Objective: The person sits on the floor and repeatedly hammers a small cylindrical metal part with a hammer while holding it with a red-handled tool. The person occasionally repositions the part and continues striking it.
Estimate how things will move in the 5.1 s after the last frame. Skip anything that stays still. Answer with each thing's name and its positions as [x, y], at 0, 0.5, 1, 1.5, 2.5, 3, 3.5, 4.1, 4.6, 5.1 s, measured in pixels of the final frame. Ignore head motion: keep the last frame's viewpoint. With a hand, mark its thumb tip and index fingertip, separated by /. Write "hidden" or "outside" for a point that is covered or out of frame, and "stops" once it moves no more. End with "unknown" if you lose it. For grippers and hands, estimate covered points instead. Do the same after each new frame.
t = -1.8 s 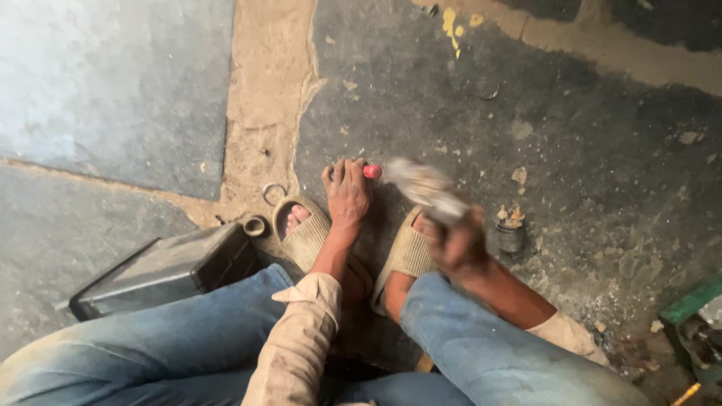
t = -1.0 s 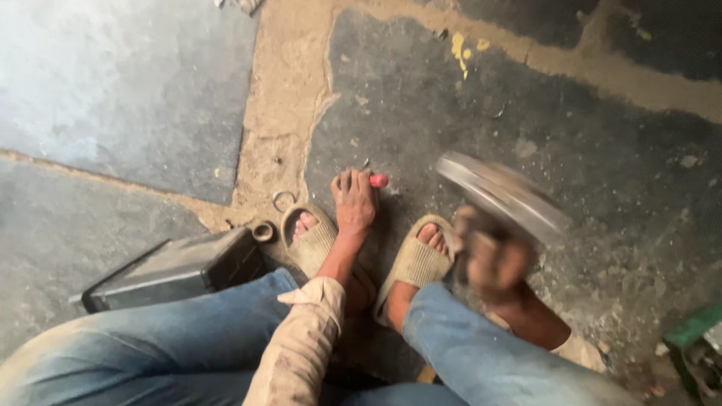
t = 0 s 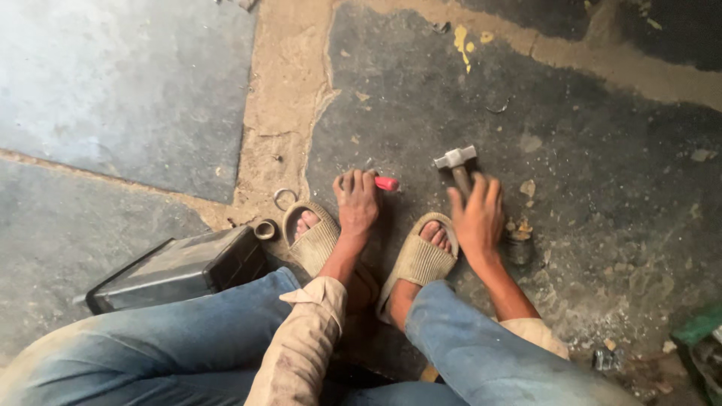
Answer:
hammer with wooden handle: [464, 184] [466, 197] [466, 197] [466, 197] [466, 197] [453, 200] [438, 192] [532, 215] [569, 250] [524, 225]
red-handled screwdriver: [382, 183] [403, 166] [389, 181] [390, 176] [376, 174] [383, 174] stops
right hand: [447, 186]/[471, 172] [405, 152]/[407, 152] [388, 185]/[398, 170] [389, 180]/[395, 167] [409, 176]/[422, 158] [445, 192]/[449, 191] [426, 197]/[439, 197] [496, 225]/[481, 222] [509, 263]/[487, 241] [507, 236]/[480, 222]

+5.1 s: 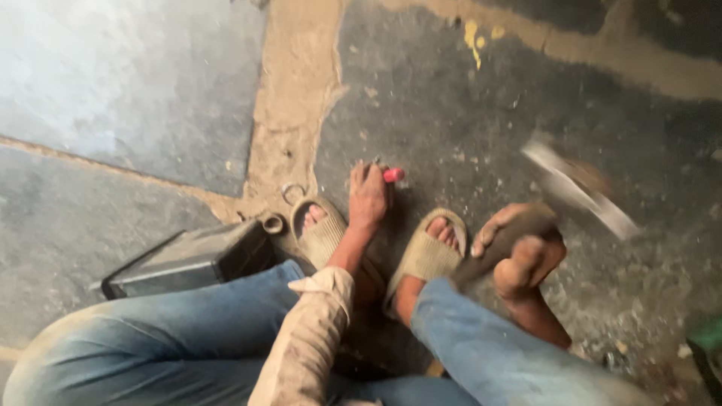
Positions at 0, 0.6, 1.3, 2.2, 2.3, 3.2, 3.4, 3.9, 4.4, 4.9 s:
hammer with wooden handle: [534, 221] [470, 192] [470, 192] [470, 192] [470, 192] [468, 194] [462, 193] [441, 195] [447, 195] [476, 197]
red-handled screwdriver: [390, 175] [393, 178] [393, 155] [398, 177] [396, 178] [382, 180] [386, 180] [388, 172] [386, 168] [392, 183]
small cylindrical metal part: hidden hidden [375, 169] [379, 186] [379, 186] hidden hidden hidden hidden hidden
left hand: [389, 176]/[385, 165] [389, 180]/[388, 164] [393, 175]/[370, 145] [394, 189]/[369, 150] [393, 188]/[369, 149] [384, 183]/[379, 166] [388, 182]/[384, 164] [391, 179]/[382, 155] [391, 172]/[382, 152] [391, 186]/[385, 170]
right hand: [517, 233]/[489, 219] [421, 200]/[446, 164] [384, 149]/[391, 147] [402, 177]/[404, 169] [399, 179]/[401, 171] [455, 197]/[477, 187] [451, 194]/[461, 193] [434, 206]/[450, 205] [439, 203]/[455, 202] [401, 207]/[424, 162]

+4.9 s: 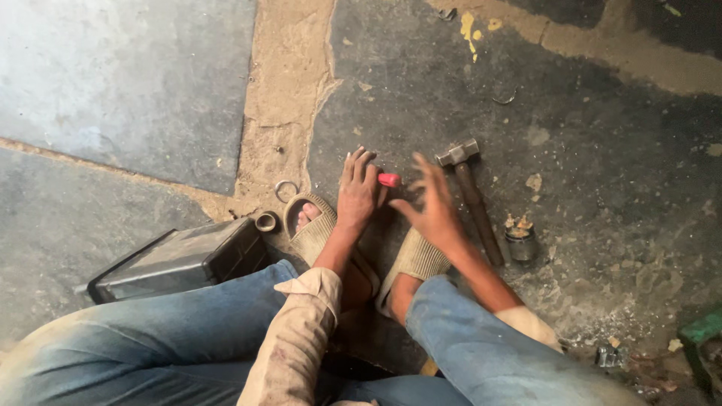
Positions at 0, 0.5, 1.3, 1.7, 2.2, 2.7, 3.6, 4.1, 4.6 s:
hammer with wooden handle: [470, 194] [470, 194] [470, 194] [470, 194] [470, 194] [463, 191] [436, 211] [502, 254] [437, 214]
red-handled screwdriver: [386, 179] [406, 187] [394, 172] [392, 171] [383, 172] [364, 170] [389, 182] stops
left hand: [385, 182]/[379, 165] [395, 191]/[368, 158] [393, 188]/[362, 159] [393, 187]/[369, 159] [378, 182]/[375, 165] [367, 183]/[363, 166] [391, 183]/[385, 169] stops
right hand: [395, 204]/[418, 157] [406, 187]/[413, 180] [386, 172]/[396, 160] [387, 166]/[399, 157] [416, 168]/[414, 149] [451, 195]/[469, 180] [423, 216]/[442, 194] [450, 235]/[450, 226] [417, 221]/[429, 210]

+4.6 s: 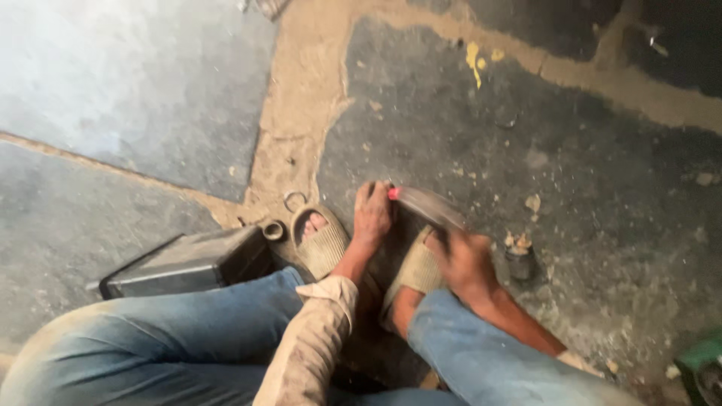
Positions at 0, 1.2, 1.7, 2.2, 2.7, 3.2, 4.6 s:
hammer with wooden handle: [441, 229] [472, 202] [476, 210] stops
red-handled screwdriver: [393, 194] [395, 197] [402, 197] [407, 177] [401, 195] [392, 195] [396, 200]
left hand: [396, 197]/[391, 184] [398, 197]/[392, 180] [394, 199]/[384, 181] [393, 200]/[379, 178] [388, 203]/[371, 183] [384, 201]/[370, 175] [385, 202]/[371, 174]
right hand: [422, 236]/[433, 226] [457, 200]/[480, 200] [396, 195]/[401, 188] [417, 148]/[417, 151] [408, 190]/[410, 184] [389, 197]/[396, 186] [396, 202]/[403, 192]

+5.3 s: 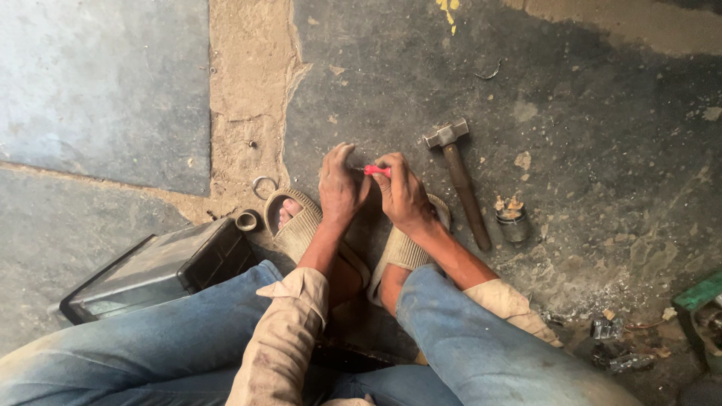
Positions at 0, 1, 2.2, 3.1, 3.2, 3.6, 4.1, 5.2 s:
red-handled screwdriver: [373, 170] [376, 171] [383, 175] [376, 179] [376, 178] [375, 179] [373, 193] [374, 197]
left hand: [366, 174]/[350, 145] [368, 175]/[348, 143] [369, 178]/[335, 150] [367, 180]/[316, 165] [368, 180]/[319, 166] [369, 180]/[325, 163] [375, 180]/[329, 162] [367, 174]/[331, 162]
right hand: [374, 173]/[380, 162] [378, 173]/[383, 163] [393, 179]/[397, 172] [380, 183]/[385, 172] [380, 181]/[384, 171] [374, 185]/[380, 172] [378, 206]/[382, 190] [368, 201]/[380, 196]

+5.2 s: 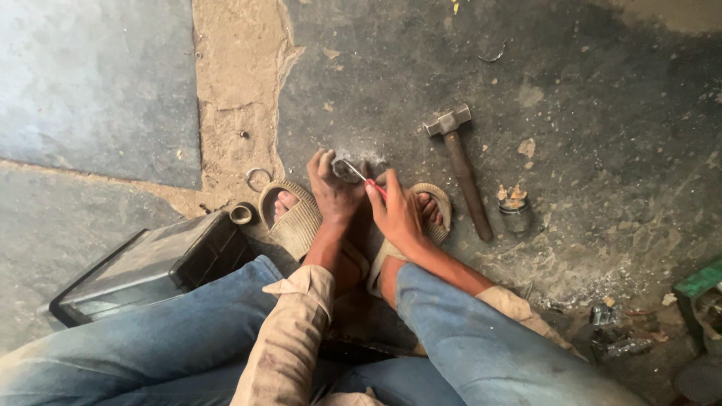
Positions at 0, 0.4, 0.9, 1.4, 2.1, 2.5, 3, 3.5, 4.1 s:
hammer with wooden handle: [460, 164] [460, 164] [460, 164] [460, 164] [460, 164] [460, 164] [457, 155] [442, 195] [442, 175]
red-handled screwdriver: [372, 185] [365, 177] [382, 181] [366, 165] hidden hidden [372, 158] stops
left hand: [365, 161]/[327, 150] [362, 162]/[314, 144] [366, 164]/[323, 147] [371, 169]/[338, 141] [369, 166]/[346, 138] [371, 170]/[361, 150] [375, 163]/[365, 150] [377, 159]/[365, 151] [373, 156]/[361, 146]
right hand: [367, 189]/[378, 183] [362, 178]/[365, 179] [379, 185]/[386, 175] [368, 163]/[385, 163] [365, 153]/[381, 152] [355, 128]/[363, 132] [444, 160]/[464, 144] [426, 204]/[433, 195] [435, 192]/[449, 193]

